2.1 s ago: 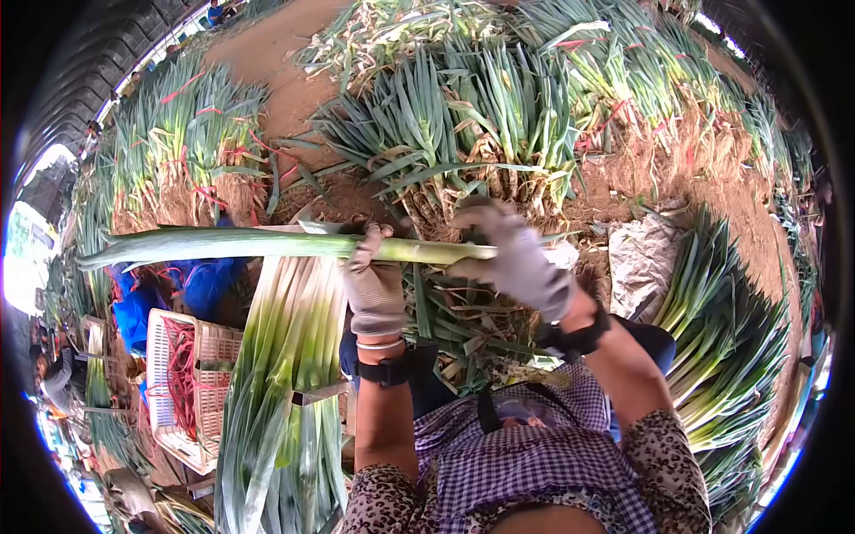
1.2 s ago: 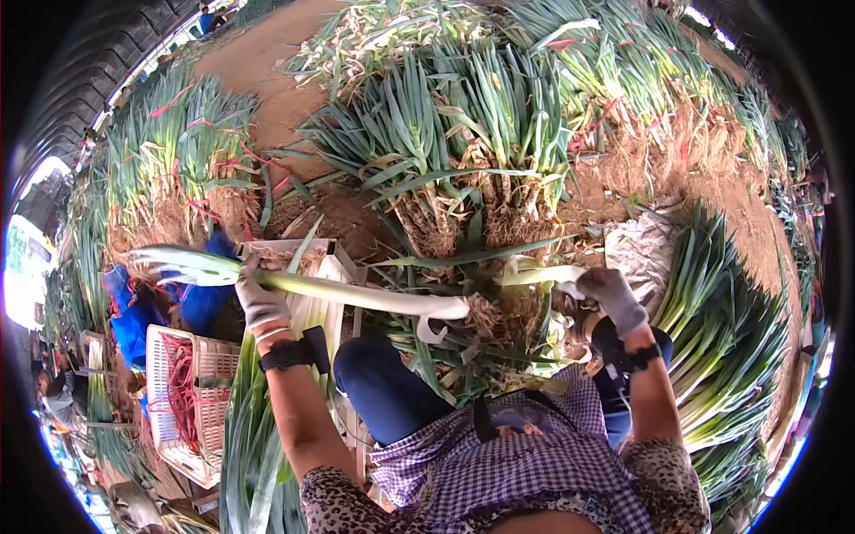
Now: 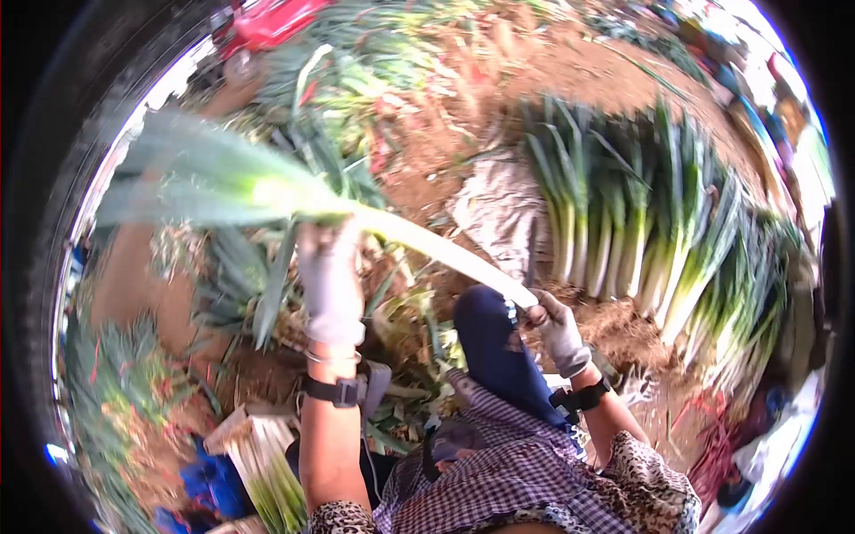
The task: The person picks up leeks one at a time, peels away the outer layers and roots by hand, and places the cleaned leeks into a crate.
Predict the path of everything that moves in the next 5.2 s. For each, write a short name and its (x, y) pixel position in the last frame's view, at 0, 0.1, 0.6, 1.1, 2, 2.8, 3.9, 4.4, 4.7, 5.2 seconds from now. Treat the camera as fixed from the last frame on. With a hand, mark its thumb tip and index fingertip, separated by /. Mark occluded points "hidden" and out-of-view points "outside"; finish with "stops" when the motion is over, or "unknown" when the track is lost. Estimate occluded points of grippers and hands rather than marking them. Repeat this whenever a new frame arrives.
leek with long white stalk: (341, 211) (436, 133) (595, 209) hidden hidden hidden hidden hidden hidden hidden
thick leek with fanned leaves: hidden hidden hidden hidden (253, 318) (248, 393) (233, 383) stops
left hand: (352, 221)/(335, 200) (467, 230)/(433, 183) (377, 360)/(376, 354) (311, 369)/(314, 365) (252, 382)/(257, 377) (265, 389)/(269, 382) (224, 400)/(243, 375) (236, 391)/(237, 381) (236, 392)/(237, 385) (239, 391)/(236, 377)
right hand: (529, 306)/(523, 298) (570, 294)/(560, 292) (580, 297)/(577, 304) (437, 240)/(428, 229) (313, 350)/(309, 346) (334, 398)/(324, 376) (296, 416)/(295, 394) (265, 405)/(260, 387) (280, 414)/(271, 398) (282, 402)/(269, 383)

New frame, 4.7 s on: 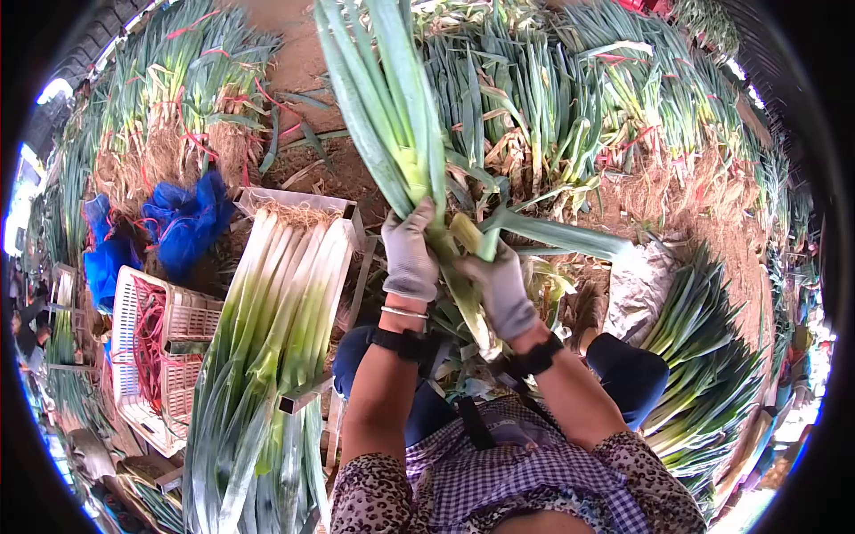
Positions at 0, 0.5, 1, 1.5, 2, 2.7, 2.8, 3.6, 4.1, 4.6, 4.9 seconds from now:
thick leek with fanned leaves: (423, 198) (437, 195) (435, 210) (399, 214) (385, 218) (392, 207) (391, 206) (414, 204) (423, 198) (431, 199) (413, 196)
left hand: (423, 200)/(427, 194) (455, 211)/(458, 191) (448, 206)/(442, 187) (404, 193)/(395, 192) (378, 186)/(381, 191) (407, 196)/(408, 190) (411, 202)/(410, 192) (434, 203)/(426, 196) (446, 201)/(428, 189) (451, 199)/(437, 189) (434, 193)/(416, 184)
right hand: (457, 277)/(459, 250) (476, 269)/(486, 238) (485, 289)/(490, 275) (520, 332)/(530, 309) (534, 345)/(526, 342) (450, 262)/(458, 230) (435, 258)/(443, 231) (455, 258)/(464, 242) (466, 244)/(478, 238) (466, 238)/(483, 225) (496, 249)/(502, 245)

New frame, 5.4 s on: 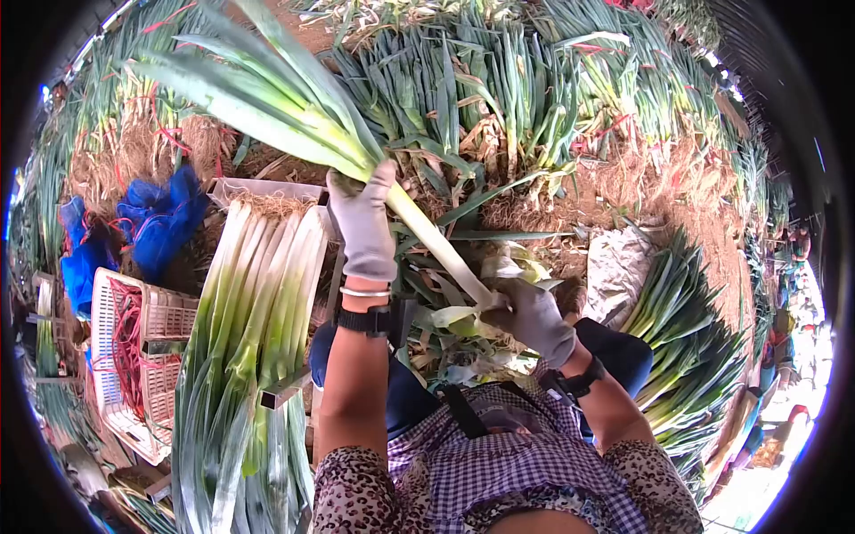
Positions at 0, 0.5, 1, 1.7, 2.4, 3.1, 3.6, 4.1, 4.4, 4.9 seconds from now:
thick leek with fanned leaves: (374, 174) (397, 196) (385, 201) (379, 192) (398, 193) (425, 201) (439, 201) (543, 211) (704, 210) (664, 367)
pale leek sheath with leaves: hidden (481, 344) (514, 372) hidden hidden hidden hidden hidden hidden hidden
left hand: (388, 159)/(370, 155) (421, 182)/(417, 187) (399, 182)/(397, 186) (387, 168)/(383, 177) (416, 175)/(414, 179) (432, 177)/(427, 184) (454, 179)/(450, 186) (532, 185)/(526, 190) (715, 278)/(714, 253) (558, 281)/(554, 275)
right hand: (484, 315)/(496, 291) (509, 335)/(526, 337) (550, 380)/(560, 378) (506, 340)/(514, 316) (506, 326)/(504, 302) (525, 288)/(506, 279) (592, 336)/(599, 326) (576, 366)/(567, 346) (659, 378)/(646, 364) (608, 395)/(604, 396)

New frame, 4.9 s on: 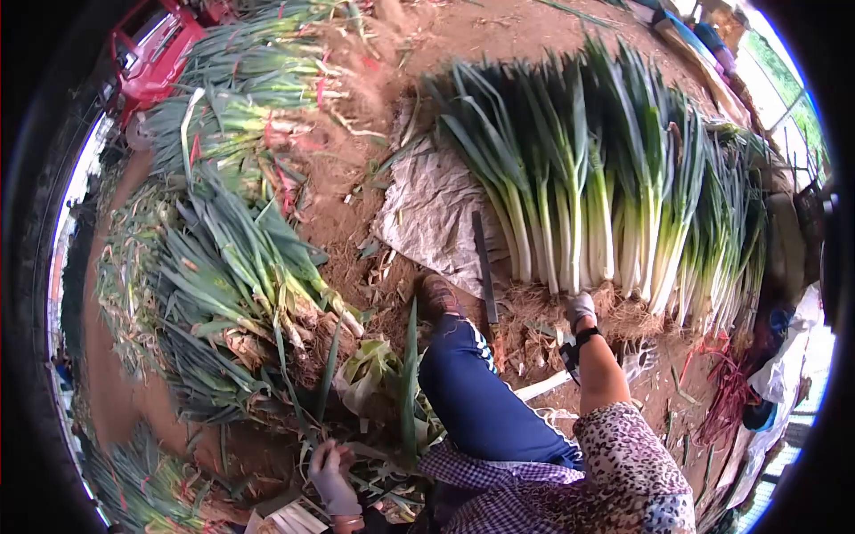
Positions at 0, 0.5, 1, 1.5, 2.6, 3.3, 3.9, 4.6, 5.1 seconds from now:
leek with curved stalk: hidden hidden hidden (223, 343) (212, 369) (235, 452) (216, 497) (247, 523) (244, 532)
unpeeled leafy leek: hidden hidden hidden hidden (213, 363) (228, 405) (253, 334) hidden hidden
left hand: (334, 448)/(331, 442) (304, 472)/(306, 469) (287, 489)/(289, 479) (289, 504)/(290, 494) (297, 487)/(297, 478) (253, 445)/(261, 435) (239, 502)/(235, 492) (238, 528)/(241, 516) outside/(238, 528)
right hand: (567, 295)/(567, 296) (479, 242)/(473, 221) (292, 420)/(276, 400) (276, 390)/(273, 382) (249, 384)/(249, 382) (288, 484)/(263, 455) (284, 375)/(281, 345) (284, 523)/(278, 507) outside/(281, 527)

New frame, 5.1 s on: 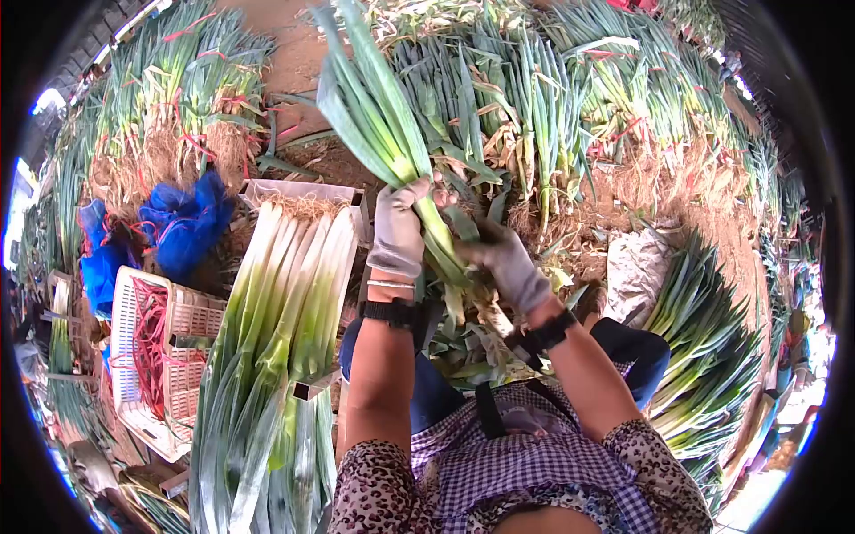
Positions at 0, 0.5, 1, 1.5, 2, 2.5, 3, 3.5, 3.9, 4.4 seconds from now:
leek with curved stalk: (415, 187) (462, 191) (457, 182) (435, 176) (423, 173) (417, 177) (442, 191) (434, 192) (437, 195) (460, 193)
left hand: (425, 179)/(436, 178) (476, 197)/(478, 187) (478, 191)/(459, 172) (458, 179)/(437, 168) (436, 168)/(420, 162) (420, 165)/(418, 166) (467, 190)/(465, 195) (452, 181)/(450, 187) (453, 188)/(449, 192) (472, 192)/(478, 198)
right hand: (458, 256)/(460, 243) (488, 271)/(507, 214) (480, 251)/(487, 239) (507, 265)/(509, 261) (496, 308)/(497, 291) (496, 300)/(494, 291) (491, 277)/(502, 284) (555, 340)/(568, 299) (539, 324)/(545, 315) (523, 270)/(507, 247)

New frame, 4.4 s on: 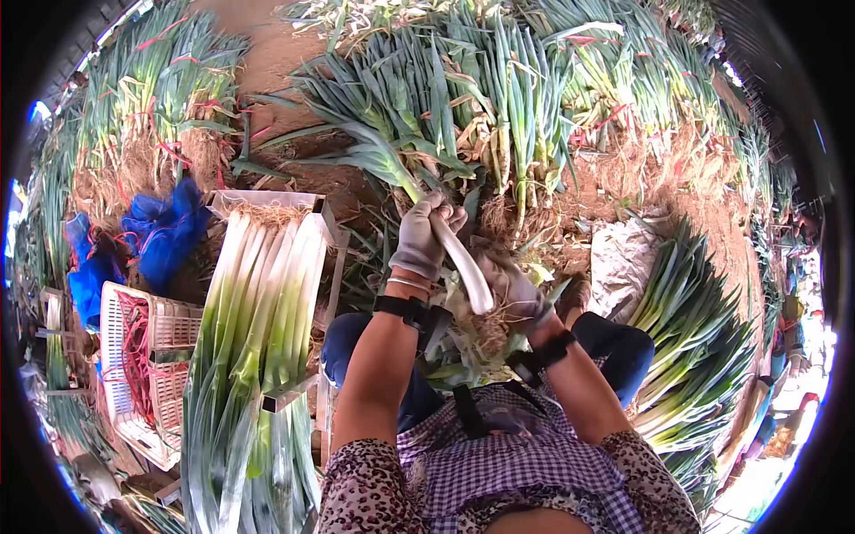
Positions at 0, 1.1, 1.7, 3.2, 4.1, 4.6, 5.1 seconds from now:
leek with curved stalk: (417, 198) (419, 249) (513, 273) hidden hidden hidden hidden
slender leek with long leaves: hidden hidden hidden (527, 162) (529, 157) (471, 207) (402, 194)
left hand: (432, 194)/(438, 200) (443, 259)/(440, 262) (603, 321)/(593, 320) (299, 326)/(269, 289) (468, 221)/(460, 208) (476, 209)/(477, 203) (416, 191)/(411, 188)
right hand: (484, 278)/(470, 253) (510, 374)/(499, 355) (528, 278)/(526, 272) (503, 239)/(494, 237) (526, 212)/(519, 214) (506, 321)/(509, 299) (454, 275)/(462, 264)

